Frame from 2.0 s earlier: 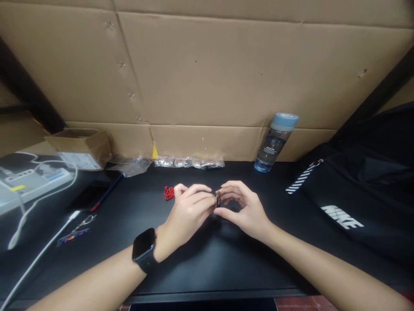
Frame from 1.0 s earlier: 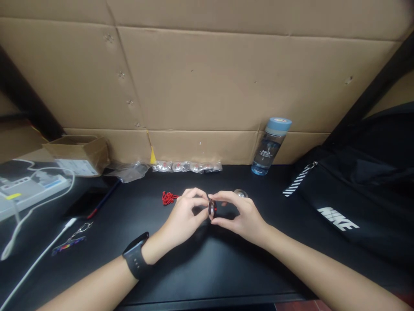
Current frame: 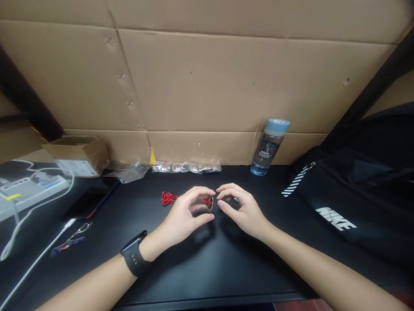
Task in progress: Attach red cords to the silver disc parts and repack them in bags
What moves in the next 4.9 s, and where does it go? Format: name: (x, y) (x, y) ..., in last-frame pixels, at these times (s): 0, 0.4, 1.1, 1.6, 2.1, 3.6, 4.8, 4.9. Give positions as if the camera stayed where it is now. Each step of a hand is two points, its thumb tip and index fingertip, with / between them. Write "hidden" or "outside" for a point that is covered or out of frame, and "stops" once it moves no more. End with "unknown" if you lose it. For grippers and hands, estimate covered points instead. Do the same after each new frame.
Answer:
silver metal disc: (213, 204) (212, 208) (211, 208) (214, 216) (209, 199) (203, 193) stops
silver metal disc: (239, 195) (239, 195) (239, 195) (239, 195) (239, 195) (238, 195) (222, 209) (221, 209)
short red cord: (206, 201) (209, 205) (216, 206) (218, 211) (210, 195) (204, 192) stops
short red cord: hidden hidden hidden hidden hidden (189, 192) (202, 211) (203, 212)
left hand: (214, 216)/(215, 195) (214, 218)/(219, 202) (213, 217)/(215, 201) (211, 229)/(223, 217) (206, 220)/(214, 198) (187, 191)/(188, 193) (203, 215)/(198, 217) (204, 214)/(202, 214)
right hand: (221, 202)/(218, 200) (217, 206)/(215, 207) (224, 206)/(223, 208) (222, 210)/(222, 212) (240, 183)/(237, 178) (244, 199)/(235, 183) (228, 220)/(219, 203) (226, 220)/(218, 201)

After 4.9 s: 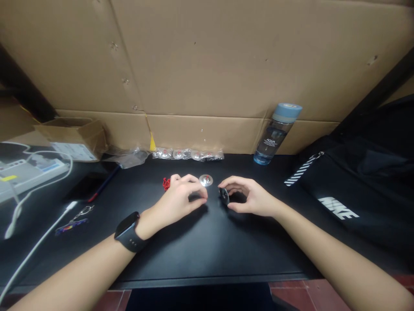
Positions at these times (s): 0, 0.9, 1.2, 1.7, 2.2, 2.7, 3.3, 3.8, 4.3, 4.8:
silver metal disc: (224, 196) (221, 195) (220, 196) (220, 196) (218, 196) (215, 195) (217, 192) (216, 193) (216, 195) (213, 195)
short red cord: (206, 199) (212, 198) (212, 194) (216, 194) (217, 195) (213, 194) (212, 193) (213, 191) (215, 192) (220, 192)
left hand: (206, 200)/(204, 200) (213, 199)/(212, 197) (214, 196)/(217, 191) (213, 191)/(216, 193) (214, 192)/(216, 194) (212, 190)/(214, 195) (220, 200)/(213, 178) (216, 202)/(223, 184) (216, 203)/(226, 191) (211, 203)/(219, 191)
right hand: (229, 207)/(221, 189) (225, 208)/(219, 187) (223, 210)/(218, 186) (222, 212)/(219, 185) (218, 210)/(218, 184) (216, 207)/(214, 186) (218, 201)/(215, 184) (222, 192)/(220, 191) (222, 193)/(220, 195) (226, 194)/(227, 195)

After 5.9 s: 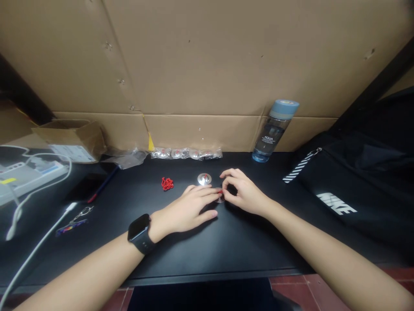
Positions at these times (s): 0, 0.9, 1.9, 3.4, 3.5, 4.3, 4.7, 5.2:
small clear plastic bag: hidden hidden (128, 137) (209, 226) (209, 228) (208, 216) (207, 221) (206, 221)
left hand: (218, 213)/(225, 196) (117, 152)/(116, 150) (122, 143)/(114, 128) (201, 235)/(210, 215) (201, 235)/(211, 216) (198, 234)/(209, 220) (201, 238)/(211, 225) (207, 192)/(211, 181)
right hand: (224, 191)/(225, 193) (228, 187)/(225, 182) (229, 185)/(225, 180) (227, 192)/(223, 189) (227, 192)/(223, 189) (227, 189)/(223, 185) (226, 190)/(223, 190) (223, 188)/(223, 190)

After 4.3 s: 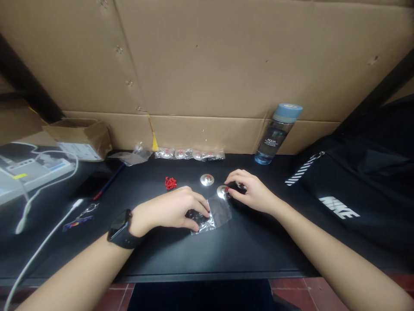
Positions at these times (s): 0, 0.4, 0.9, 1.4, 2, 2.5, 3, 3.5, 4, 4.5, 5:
silver metal disc: (207, 180) (207, 180) (209, 180) (222, 166) (223, 176) (219, 178) (218, 175) (218, 171) (218, 169) (215, 185) (218, 176)
silver metal disc: (223, 192) (223, 192) (224, 191) (237, 170) (226, 177) (233, 176) (226, 187) (226, 186) (227, 187) (233, 178) (235, 177)
short red cord: (208, 178) (208, 178) (209, 177) (220, 169) (218, 171) (216, 172) (215, 168) (214, 165) (214, 162) (214, 179) (219, 173)
short red cord: (226, 189) (226, 189) (226, 188) (242, 171) (230, 177) (236, 174) (228, 184) (229, 181) (229, 182) (236, 175) (240, 175)
left hand: (200, 233)/(211, 220) (204, 238)/(214, 225) (210, 192)/(214, 181) (204, 170)/(219, 164) (213, 182)/(228, 172) (215, 192)/(223, 179) unknown
right hand: (229, 190)/(225, 186) (229, 191)/(226, 191) (225, 189)/(225, 191) (243, 174)/(242, 173) (236, 181)/(231, 181) (239, 173)/(237, 174) (230, 184)/(230, 185) (230, 183)/(230, 185) (230, 184)/(230, 186) (237, 176)/(237, 178) (242, 177)/(241, 179)

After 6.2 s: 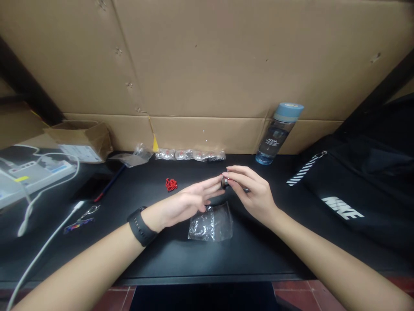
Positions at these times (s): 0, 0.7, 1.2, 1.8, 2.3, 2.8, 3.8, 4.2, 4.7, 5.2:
silver metal disc: (224, 182) (233, 188) (229, 217) (227, 216) (224, 217) (218, 214) hidden hidden hidden hidden
silver metal disc: (226, 182) (236, 188) (229, 215) (227, 214) (224, 215) (218, 212) (211, 210) (214, 208) (216, 208) (214, 212)
short red cord: hidden hidden hidden (225, 211) (224, 210) (218, 210) (213, 207) (215, 205) (216, 206) (216, 211)
small clear plastic bag: (210, 223) (211, 222) (216, 220) (215, 218) (214, 217) (213, 213) (212, 213) (214, 209) (212, 212) (212, 216)
left hand: (203, 211)/(227, 174) (216, 228)/(220, 211) (208, 230)/(217, 213) (208, 228)/(218, 211) (208, 227)/(218, 209) (208, 225)/(217, 206) (211, 223)/(220, 206) (210, 220)/(222, 203) (201, 197)/(208, 194) (207, 201)/(215, 188)
right hand: (233, 181)/(223, 176) (234, 198)/(229, 182) (234, 229)/(226, 218) (229, 227)/(220, 212) (234, 220)/(219, 213) (224, 223)/(217, 201) (219, 214)/(217, 197) (223, 201)/(221, 190) (226, 200)/(222, 194) (228, 210)/(229, 210)

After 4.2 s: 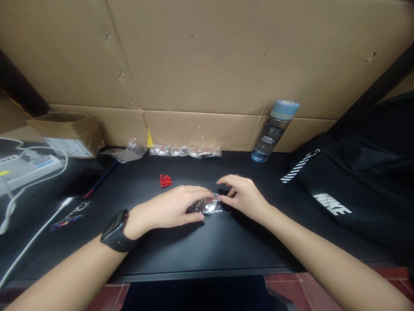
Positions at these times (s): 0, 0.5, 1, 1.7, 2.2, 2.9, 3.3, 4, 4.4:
small clear plastic bag: (208, 206) (207, 209) (206, 212) (211, 203) (211, 193) (215, 196) (214, 204) stops
left hand: (205, 217)/(216, 200) (196, 194)/(203, 191) (202, 198)/(210, 185) (207, 194)/(210, 179) (205, 186)/(206, 174) (204, 189)/(207, 189) (195, 191)/(208, 202) (200, 207)/(216, 220) (189, 200)/(205, 213)
right hand: (218, 198)/(217, 187) (221, 197)/(217, 191) (223, 206)/(224, 207) (229, 185)/(222, 182) (221, 193)/(219, 171) (223, 189)/(220, 179) (227, 196)/(220, 202) (220, 210)/(213, 192) (220, 207)/(213, 192)

